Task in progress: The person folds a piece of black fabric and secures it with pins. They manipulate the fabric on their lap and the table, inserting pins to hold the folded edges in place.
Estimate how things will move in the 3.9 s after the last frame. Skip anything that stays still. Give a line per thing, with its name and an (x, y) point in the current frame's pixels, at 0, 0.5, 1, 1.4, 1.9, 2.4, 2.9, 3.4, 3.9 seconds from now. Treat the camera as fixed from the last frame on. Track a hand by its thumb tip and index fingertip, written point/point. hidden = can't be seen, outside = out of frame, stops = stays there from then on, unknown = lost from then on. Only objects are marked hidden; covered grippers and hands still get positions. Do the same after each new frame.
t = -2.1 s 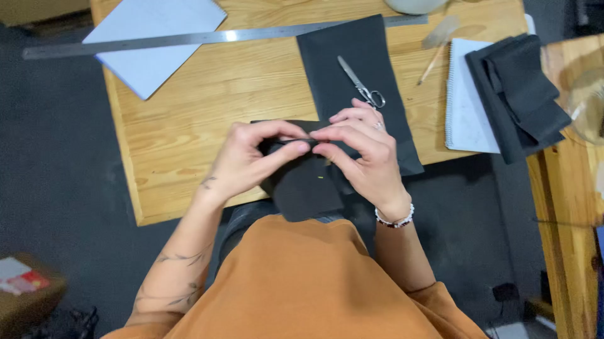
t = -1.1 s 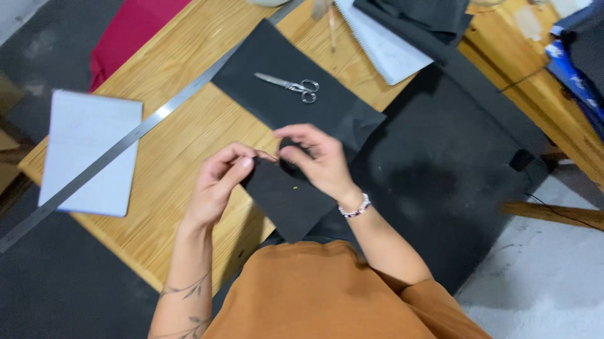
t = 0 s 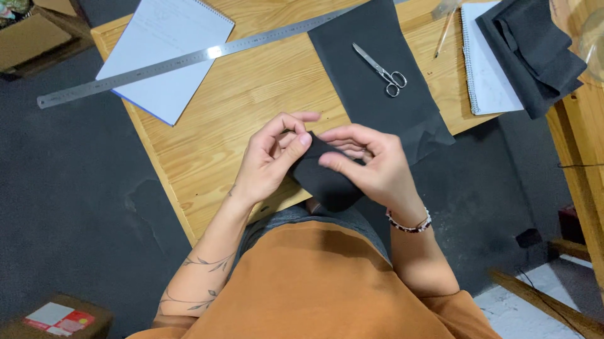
pinned black fabric strip: (326, 177) (315, 177) (301, 189) (272, 182) (270, 152) (268, 189) (272, 188) (296, 204) (305, 208)
left hand: (307, 137)/(308, 137) (299, 160)/(295, 151) (281, 177)/(283, 162) (277, 166)/(278, 147) (265, 164)/(266, 154) (261, 184)/(255, 175) (273, 191)/(259, 162) (292, 215)/(289, 185) (300, 207)/(295, 159)
right hand: (322, 160)/(321, 136) (319, 164)/(321, 144) (309, 167)/(310, 160) (287, 139)/(293, 137) (301, 121)/(305, 119) (286, 153)/(285, 150) (293, 177)/(292, 172) (314, 186)/(311, 180) (334, 179)/(333, 170)

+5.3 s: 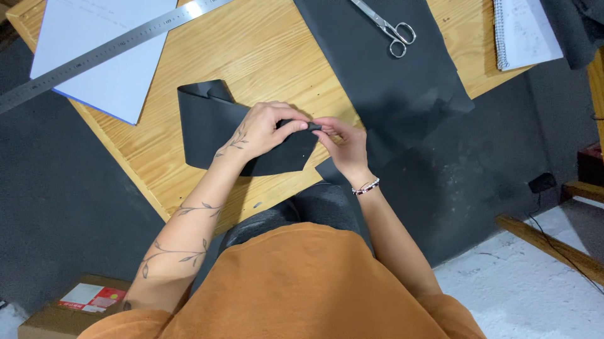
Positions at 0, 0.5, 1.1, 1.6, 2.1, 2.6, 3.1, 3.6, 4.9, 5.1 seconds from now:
pinned black fabric strip: (226, 132) (207, 152) (223, 161) (226, 160) (232, 163) (234, 164) (235, 164) (234, 164) (263, 208) (260, 246)
left hand: (310, 125)/(310, 122) (296, 159)/(299, 151) (295, 155)/(297, 139) (292, 149)/(295, 145) (294, 153)/(297, 151) (296, 153)/(301, 151) (298, 154)/(301, 152) (302, 152)/(303, 145) (278, 196)/(278, 195) (264, 221)/(264, 219)
right hand: (311, 132)/(312, 120) (302, 150)/(301, 149) (306, 138)/(303, 135) (301, 146)/(299, 141) (310, 143)/(308, 138) (312, 146)/(310, 141) (311, 151)/(311, 142) (312, 151)/(311, 145) (291, 184)/(293, 180) (277, 213)/(277, 214)

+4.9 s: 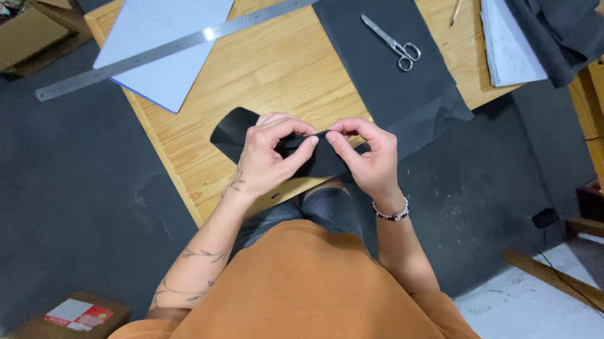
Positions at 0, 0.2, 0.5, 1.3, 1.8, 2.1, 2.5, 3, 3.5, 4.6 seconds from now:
pinned black fabric strip: (300, 153) (301, 172) (294, 185) (274, 185) (301, 213) (296, 215) (221, 166) (227, 150) (268, 135) (322, 204)
left hand: (315, 140)/(316, 139) (308, 147)/(308, 145) (302, 163)/(303, 162) (258, 153)/(262, 148) (286, 194)/(296, 175) (288, 190)/(289, 182) (291, 200)/(278, 165) (264, 181)/(274, 194) (291, 204)/(324, 200) (317, 221)/(310, 208)
right hand: (326, 134)/(328, 129) (319, 142)/(319, 142) (313, 159)/(311, 157) (305, 159)/(305, 164) (302, 157)/(300, 158) (317, 162)/(317, 163) (304, 186)/(311, 183) (313, 180)/(318, 180) (341, 166)/(342, 166) (347, 174)/(345, 186)

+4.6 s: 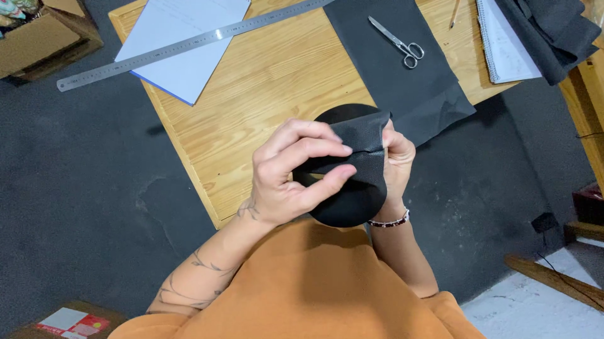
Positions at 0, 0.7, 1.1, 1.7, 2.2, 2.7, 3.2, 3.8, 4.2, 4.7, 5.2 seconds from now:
pinned black fabric strip: (351, 162) (351, 112) (342, 179) (315, 171) (326, 160) (276, 120) (323, 160) (325, 173) (339, 147) (343, 112) (333, 152)
left hand: (353, 166)/(349, 150) (362, 175)/(335, 128) (335, 153)/(345, 145) (338, 143)/(338, 136) (330, 142)/(334, 128) (334, 141)/(336, 129) (334, 137)/(343, 134) (342, 136)/(346, 133) (345, 133)/(346, 137) (356, 142)/(364, 143) (328, 130)/(331, 130)
right hand: (371, 139)/(367, 154) (346, 131)/(346, 134) (353, 134)/(352, 137) (336, 133)/(336, 126) (342, 130)/(343, 124) (343, 132)/(341, 130) (350, 125)/(348, 126) (348, 122)/(347, 123) (357, 130)/(352, 130) (361, 134)/(359, 138) (352, 129)/(372, 135)

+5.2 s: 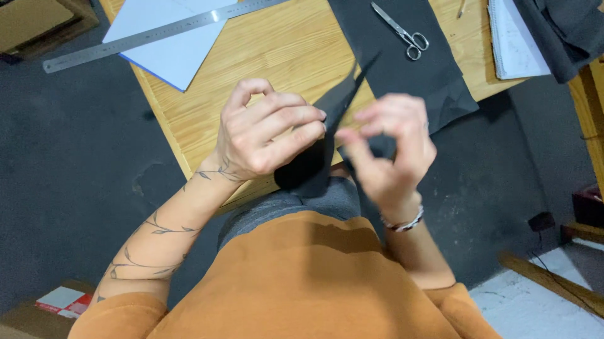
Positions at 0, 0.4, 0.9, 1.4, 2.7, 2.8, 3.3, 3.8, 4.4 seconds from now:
pinned black fabric strip: (319, 151) (299, 143) (300, 166) (305, 169) (275, 126) (270, 126) (268, 127) (258, 126) (254, 123)
left hand: (315, 127)/(319, 126) (299, 118)/(295, 124) (306, 123)/(297, 126) (302, 141)/(301, 139) (270, 190)/(274, 197) (270, 194)/(284, 191) (269, 165)/(294, 155) (272, 173)/(273, 188) (272, 167)/(281, 165)
right hand: (341, 126)/(362, 134) (305, 126)/(306, 122) (302, 136)/(304, 133) (313, 144)/(313, 145) (304, 188)/(302, 181) (303, 198)/(303, 193) (308, 192)/(314, 185) (302, 168)/(305, 170) (298, 168)/(296, 162)

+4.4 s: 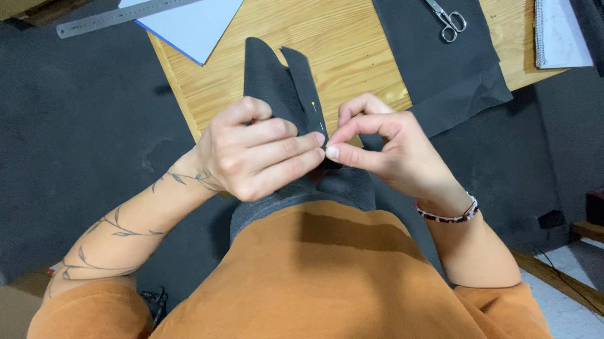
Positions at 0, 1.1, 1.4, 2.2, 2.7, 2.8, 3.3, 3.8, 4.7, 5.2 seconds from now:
pinned black fabric strip: (288, 102) (302, 160) (300, 171) (304, 172) (302, 173) (302, 174) (301, 171) (299, 167) (334, 115) (351, 117)
left hand: (311, 152)/(318, 150) (319, 139)/(314, 133) (325, 150)/(324, 136) (322, 138)/(328, 136) (322, 138)/(331, 132) (321, 140)/(330, 133) (322, 137)/(332, 130) (319, 132)/(329, 124) (326, 95)/(330, 80) (334, 109)/(332, 89)
right hand: (329, 153)/(327, 147) (350, 125)/(332, 113) (325, 141)/(334, 139) (337, 131)/(335, 133) (334, 137)/(335, 136) (334, 136)/(334, 136) (332, 133)/(333, 134) (330, 133)/(327, 119) (352, 110)/(343, 95) (371, 102)/(371, 96)

